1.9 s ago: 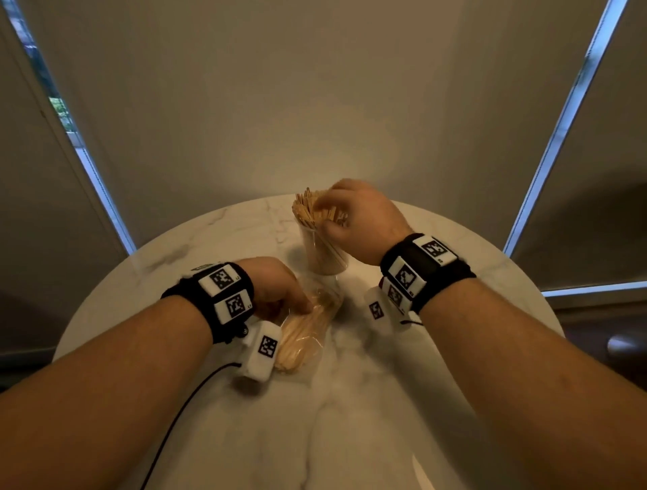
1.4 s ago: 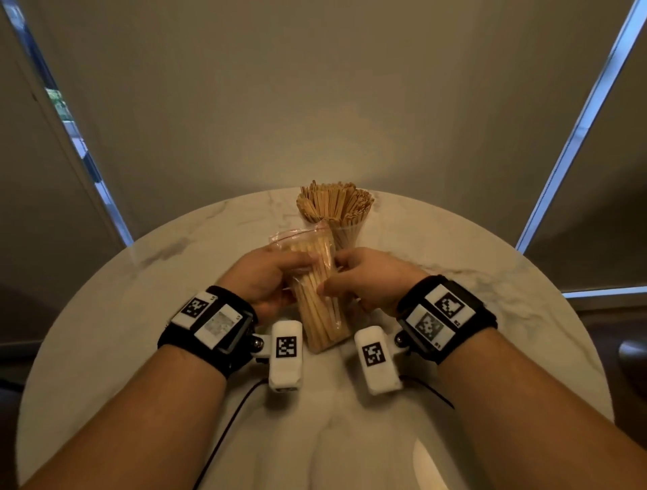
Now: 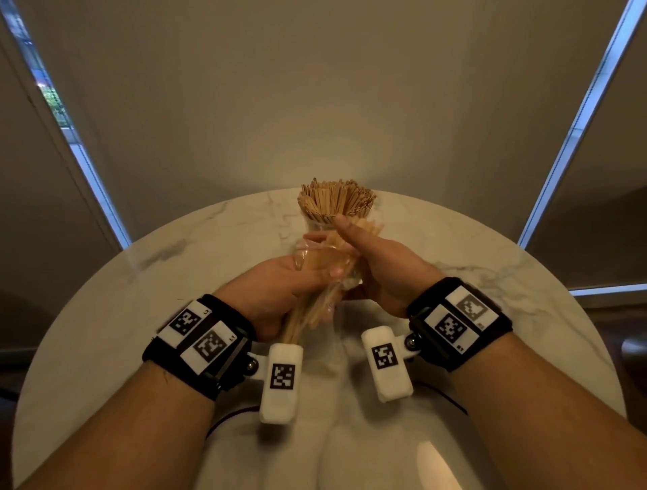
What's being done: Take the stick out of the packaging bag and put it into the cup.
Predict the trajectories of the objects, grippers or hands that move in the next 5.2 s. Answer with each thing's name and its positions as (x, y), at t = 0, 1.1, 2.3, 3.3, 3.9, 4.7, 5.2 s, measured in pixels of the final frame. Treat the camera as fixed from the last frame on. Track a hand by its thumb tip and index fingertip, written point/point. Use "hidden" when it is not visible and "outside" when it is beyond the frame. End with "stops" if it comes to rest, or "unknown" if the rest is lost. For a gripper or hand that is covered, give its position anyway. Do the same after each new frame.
clear plastic zip bag: (315, 290) (326, 314) (319, 338) stops
clear plastic cup of wooden sticks: (336, 212) (336, 212) (336, 212) (336, 212) (336, 212) (345, 248) (336, 249)
bundle of wooden stir sticks: (344, 248) (399, 217) (345, 252) (315, 252) (368, 197) (336, 202) hidden
bundle of wooden stir sticks: hidden (317, 321) (312, 338) stops
left hand: (342, 272)/(348, 272) (327, 275)/(328, 269) (294, 205)/(337, 223) (301, 220)/(286, 234) (299, 159)/(320, 179) (321, 237)/(330, 216) (323, 249)/(324, 199)
right hand: (334, 222)/(310, 245) (386, 192)/(375, 187) (313, 267)/(317, 278) (333, 248)/(324, 250) (390, 167)/(408, 183) (329, 176)/(339, 177) (320, 221)/(323, 185)

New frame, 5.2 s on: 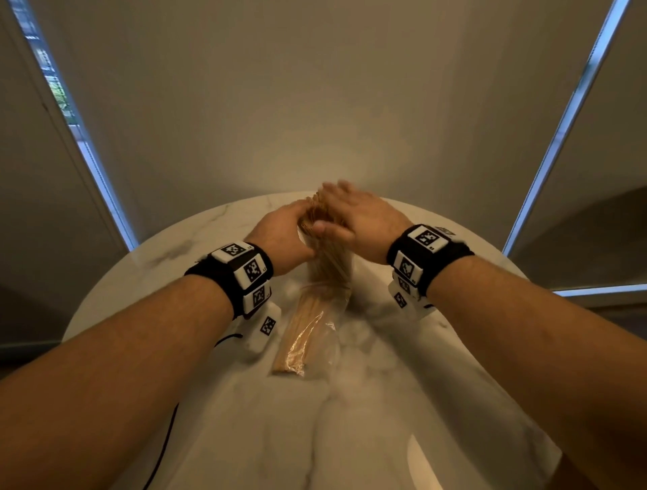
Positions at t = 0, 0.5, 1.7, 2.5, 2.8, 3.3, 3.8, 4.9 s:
clear plastic zip bag: (311, 331) (311, 331) (311, 331) (313, 332) (321, 338) (324, 281) (309, 268) (325, 279)
clear plastic cup of wooden sticks: (330, 251) (330, 245) (344, 235) (339, 238) (340, 231) stops
bundle of wooden stir sticks: (302, 332) (302, 332) (302, 332) (307, 333) (317, 341) (326, 283) (315, 272) (351, 258)
left hand: (319, 250)/(320, 205) (320, 243)/(305, 189) (339, 251)/(339, 200) (320, 296)/(299, 294) (314, 327)/(311, 319) (312, 266)/(316, 263) (311, 258)/(311, 244) (328, 280)/(338, 288)
right hand: (316, 226)/(319, 193) (328, 240)/(322, 206) (348, 251)/(340, 190) (352, 228)/(315, 205) (344, 253)/(359, 255) (329, 291)/(321, 292) (328, 289)/(313, 268) (344, 244)/(323, 245)

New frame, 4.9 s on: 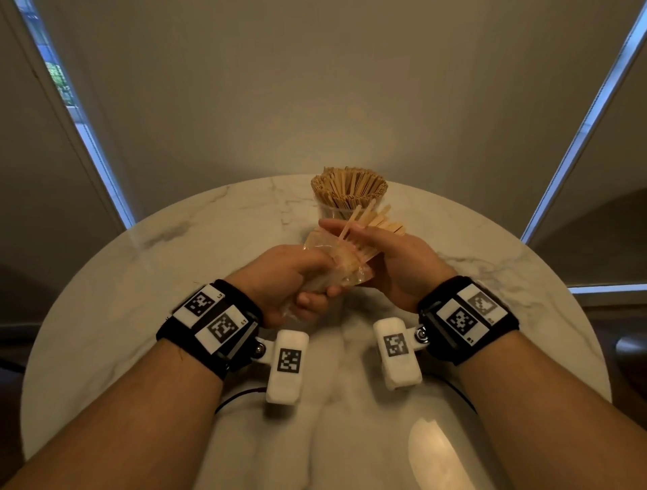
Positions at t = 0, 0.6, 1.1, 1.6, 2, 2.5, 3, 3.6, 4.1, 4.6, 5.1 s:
clear plastic zip bag: (329, 265) (307, 265) (375, 304) stops
clear plastic cup of wooden sticks: (348, 205) (348, 205) (348, 205) (348, 205) (348, 205) (348, 205) (348, 205) (348, 205) (356, 213) (350, 237) (343, 241)
bundle of wooden stir sticks: (361, 240) (403, 220) (413, 209) (371, 221) (338, 254) (309, 255) (327, 249) (346, 182) (395, 157) (350, 191) hidden
left hand: (333, 267)/(343, 277) (312, 260)/(319, 266) (303, 217)/(312, 230) (290, 198)/(352, 235) (310, 194)/(341, 214) (270, 177)/(299, 204) (325, 231)/(313, 233) (325, 165)/(312, 178) (360, 203)/(359, 194) (348, 225)/(339, 182) (343, 239)/(334, 186)
right hand: (352, 227)/(328, 228) (398, 196)/(389, 202) (417, 178)/(396, 192) (351, 205)/(341, 221) (313, 271)/(326, 280) (307, 273)/(313, 291) (319, 263)/(314, 274) (354, 155)/(359, 168) (416, 129)/(431, 134) (340, 163)/(349, 161) (326, 216)/(324, 174)

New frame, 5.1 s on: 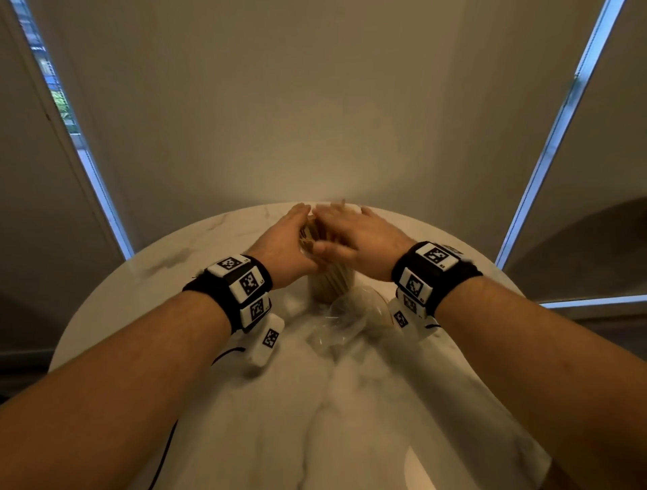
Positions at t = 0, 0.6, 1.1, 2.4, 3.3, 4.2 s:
left hand: (331, 264)/(322, 217) (336, 263)/(338, 213) (332, 259)/(339, 227) (299, 258)/(324, 247) (310, 259)/(332, 235) (314, 271)/(308, 205)
right hand: (315, 245)/(314, 208) (326, 264)/(340, 187) (322, 265)/(334, 192) (314, 273)/(321, 245) (321, 259)/(326, 236) (317, 258)/(319, 241)

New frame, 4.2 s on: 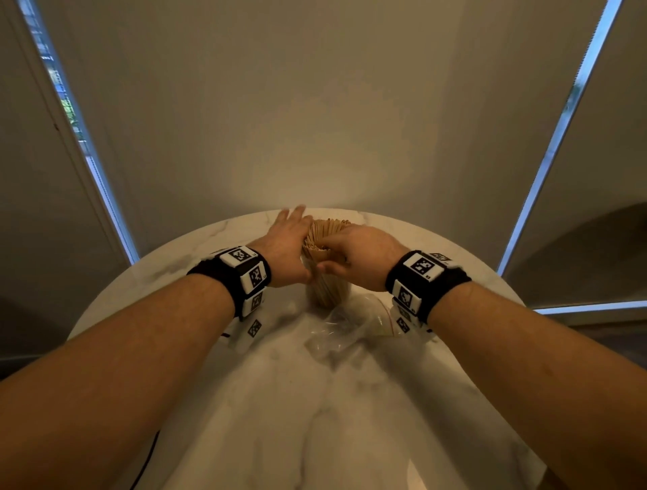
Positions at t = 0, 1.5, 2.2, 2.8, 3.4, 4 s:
clear plastic zip bag: (350, 330) (350, 330) (298, 257) (306, 312) (317, 292) (280, 188)
clear plastic cup of wooden sticks: (328, 269) (321, 255) (313, 213) stops
left hand: (313, 277)/(308, 212) (308, 259)/(294, 236) (305, 270)/(293, 268) (288, 322)/(293, 305) (301, 341)/(324, 301) (268, 244)/(269, 220)
right hand: (316, 265)/(318, 248) (322, 265)/(337, 235) (306, 215)/(321, 205) (322, 287)/(334, 292) (346, 244)/(345, 231) (302, 252)/(301, 243)

